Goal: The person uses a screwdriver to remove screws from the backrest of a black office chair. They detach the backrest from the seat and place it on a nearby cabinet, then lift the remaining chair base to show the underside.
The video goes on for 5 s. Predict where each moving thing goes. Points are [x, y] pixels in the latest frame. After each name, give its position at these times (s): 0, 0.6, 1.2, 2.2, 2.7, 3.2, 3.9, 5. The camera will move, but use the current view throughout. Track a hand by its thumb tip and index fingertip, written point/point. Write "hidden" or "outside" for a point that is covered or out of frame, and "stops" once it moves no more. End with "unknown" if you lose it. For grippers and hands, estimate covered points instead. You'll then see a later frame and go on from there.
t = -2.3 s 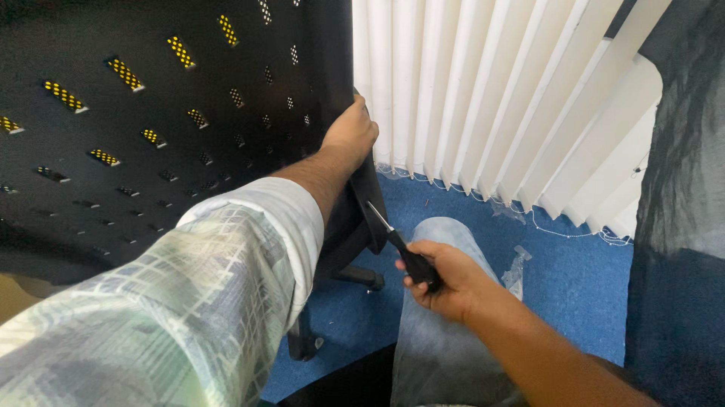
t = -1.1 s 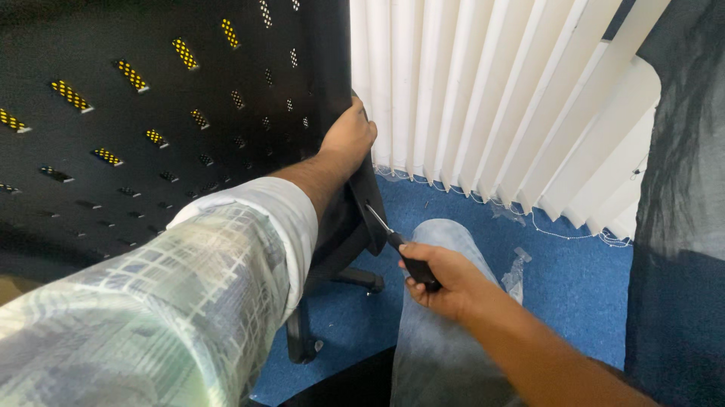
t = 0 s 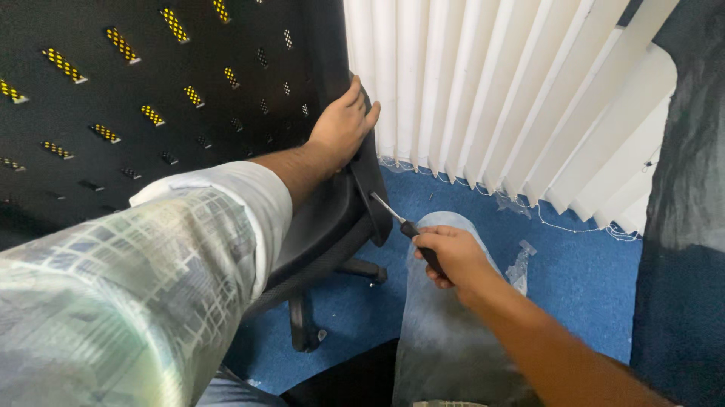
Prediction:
black-handled screwdriver: [417, 237] [408, 250] [329, 266] [327, 262] [320, 238] [390, 194] [413, 185] [402, 180]
black perforated chair backrest: [170, 102] [168, 90] [167, 103] [187, 123] [232, 146] [226, 156] [234, 157] [241, 160]
left hand: [348, 147]/[374, 103] [332, 158]/[363, 102] [333, 157]/[377, 96] [352, 139]/[384, 88] [326, 171]/[313, 161] [364, 195]/[357, 181] [377, 209]/[372, 194] [381, 206]/[371, 196]
right hand: [419, 240]/[414, 240] [403, 257]/[406, 268] [333, 276]/[335, 265] [334, 275]/[339, 262] [335, 254]/[337, 240] [382, 214]/[383, 211] [394, 202]/[396, 199] [386, 202]/[392, 202]

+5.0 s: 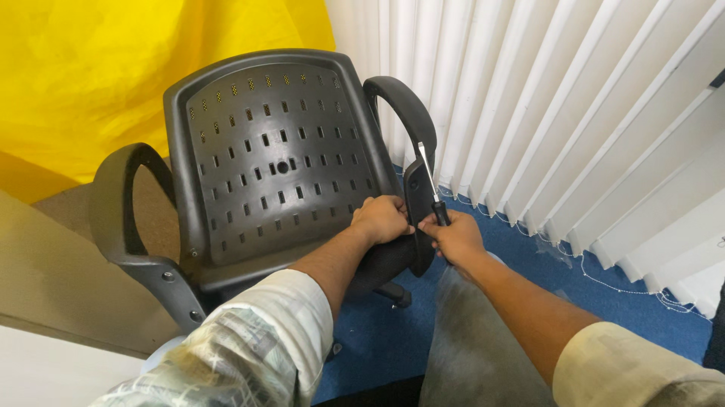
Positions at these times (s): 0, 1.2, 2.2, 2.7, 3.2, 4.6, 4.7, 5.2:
black-handled screwdriver: [438, 207] [418, 230] [195, 253] [188, 255] [186, 253] [181, 255] [187, 255] [226, 295]
small metal screw: [415, 227] [400, 240] hidden hidden hidden hidden hidden hidden
left hand: [414, 231]/[404, 218] [394, 234]/[397, 234] [157, 307]/[155, 316] [167, 290]/[165, 300] [161, 292]/[152, 305] [147, 298]/[152, 306] [141, 308]/[145, 314] [162, 324]/[159, 324]
right hand: [419, 226]/[425, 227] [399, 248]/[398, 252] [176, 279]/[178, 277] [164, 278]/[171, 268] [164, 277]/[167, 263] [159, 280]/[162, 266] [165, 281]/[170, 264] [220, 327]/[213, 327]

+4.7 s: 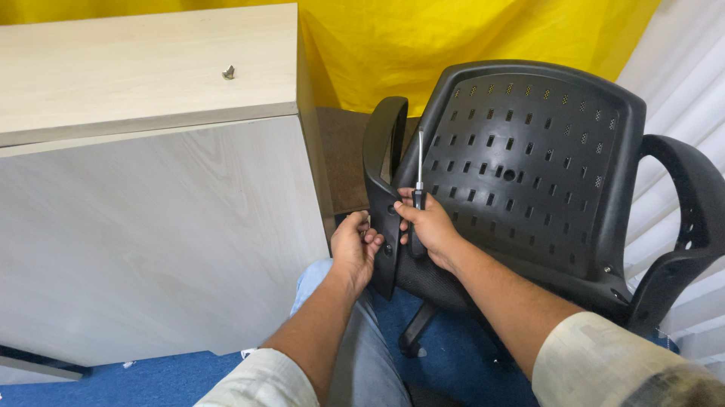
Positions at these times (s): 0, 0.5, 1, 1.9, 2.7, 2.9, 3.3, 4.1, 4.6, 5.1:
black-handled screwdriver: [418, 197] [430, 245] [424, 242] [418, 245] [413, 242] [418, 236] [405, 234] [395, 220] [389, 212] [389, 212]
left hand: [364, 212]/[363, 218] [360, 233]/[356, 231] [382, 251]/[373, 242] [382, 249]/[377, 238] [383, 248]/[379, 248] [383, 245]/[383, 247] [373, 232]/[380, 246] [307, 183]/[326, 154] [232, 82]/[271, 61] [207, 96]/[217, 78]
right hand: [397, 205]/[398, 194] [412, 265]/[404, 261] [404, 254]/[400, 244] [399, 261]/[387, 250] [396, 260]/[387, 253] [396, 245]/[392, 239] [386, 245]/[387, 245] [382, 223]/[369, 213] [378, 221]/[363, 210] [378, 222]/[363, 212]

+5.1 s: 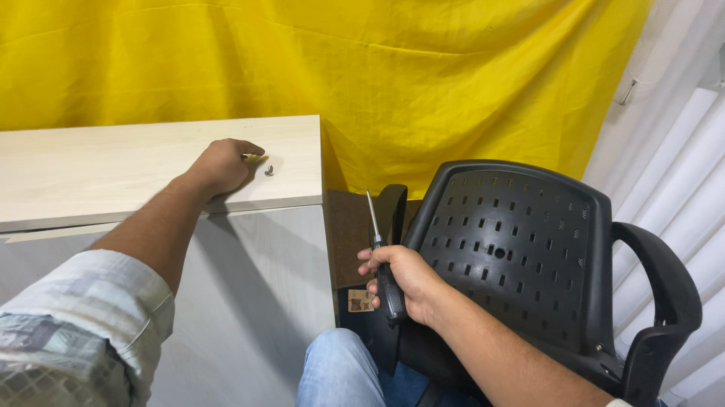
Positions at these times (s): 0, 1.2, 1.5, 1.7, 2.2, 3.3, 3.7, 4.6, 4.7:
black-handled screwdriver: [381, 258] [405, 265] [415, 267] [443, 278] [554, 331] [583, 370] [569, 335] [626, 327] [619, 326]
black perforated chair backrest: [503, 251] [503, 251] [503, 251] [503, 251] [503, 251] [513, 239] [500, 227] [527, 216] [529, 215]
bunch of metal screws: [268, 171] [256, 148] [253, 143] [251, 145] [244, 154] stops
left hand: [251, 168]/[260, 156] [249, 150]/[253, 142] [259, 148]/[253, 138] [259, 137]/[245, 118] [409, 154]/[404, 140] [484, 291]/[479, 290] [464, 262]/[459, 264] [495, 265]/[496, 267] [499, 268]/[502, 273]
right hand: [370, 264]/[361, 258] [396, 272]/[387, 265] [405, 274]/[396, 267] [431, 284]/[423, 278] [534, 315]/[531, 326] [573, 333]/[560, 344] [557, 302]/[549, 312] [612, 282]/[602, 294] [610, 284]/[596, 294]

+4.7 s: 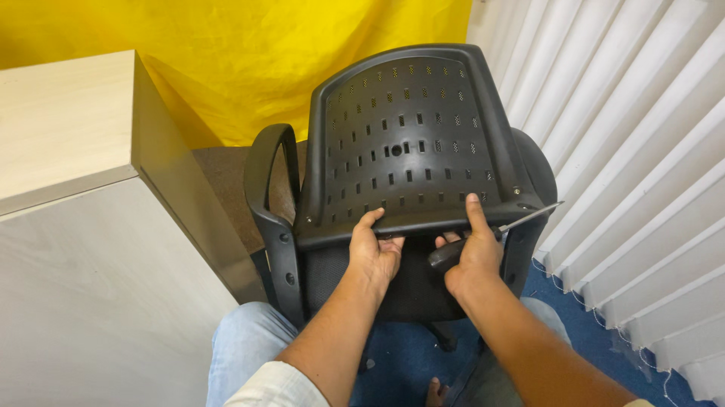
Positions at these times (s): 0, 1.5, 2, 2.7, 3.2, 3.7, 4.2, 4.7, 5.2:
black-handled screwdriver: [487, 235] [464, 251] [314, 213] [82, 192] [180, 251] [276, 258] [279, 269] [276, 275] [296, 276]
black perforated chair backrest: [400, 147] [418, 72] [127, 13] outside outside outside outside outside outside
left hand: [381, 210]/[387, 213] [382, 170]/[384, 174] [164, 142]/[175, 146] outside outside outside outside outside outside
right hand: [473, 198]/[466, 210] [468, 202]/[454, 205] [301, 150]/[294, 160] outside/[2, 146] [130, 237]/[126, 213] [243, 242]/[237, 227] [248, 252]/[241, 239] [246, 259]/[241, 247] [267, 259]/[262, 251]

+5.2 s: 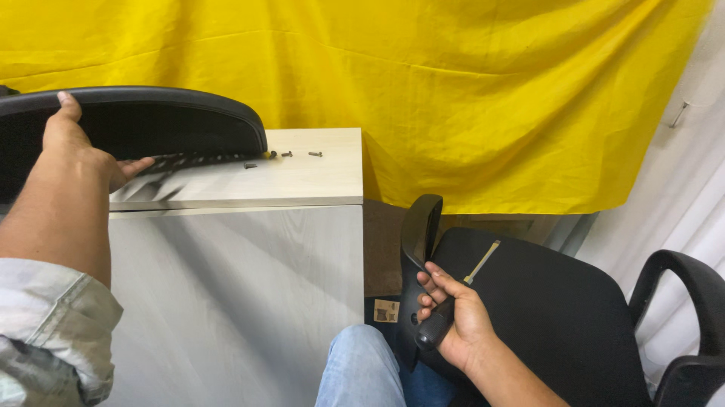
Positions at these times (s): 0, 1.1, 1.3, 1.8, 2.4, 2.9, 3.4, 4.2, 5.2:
black-handled screwdriver: [453, 297] [473, 301] [472, 301] [481, 302] [480, 304] [476, 306] [477, 306] [530, 335] [399, 234]
black perforated chair backrest: [125, 127] [235, 120] [235, 120] [235, 120] [235, 120] [238, 119] [230, 121] [223, 118] [223, 118]
bunch of metal screws: [281, 155] [291, 143] [293, 143] [298, 144] [306, 146] stops
left hand: [66, 97]/[88, 137] [291, 157]/[264, 151] [294, 148]/[283, 128] [308, 138]/[286, 144] [287, 119]/[269, 132] [179, 69]/[203, 104] [181, 84]/[197, 104] [262, 145]/[254, 149] [400, 200]/[410, 211]
right hand: [435, 274]/[428, 267] [455, 279]/[448, 274] [456, 280]/[448, 274] [465, 279]/[457, 276] [463, 280]/[457, 277] [461, 282]/[455, 279] [462, 282]/[455, 279] [518, 332]/[510, 321] [401, 249]/[409, 228]

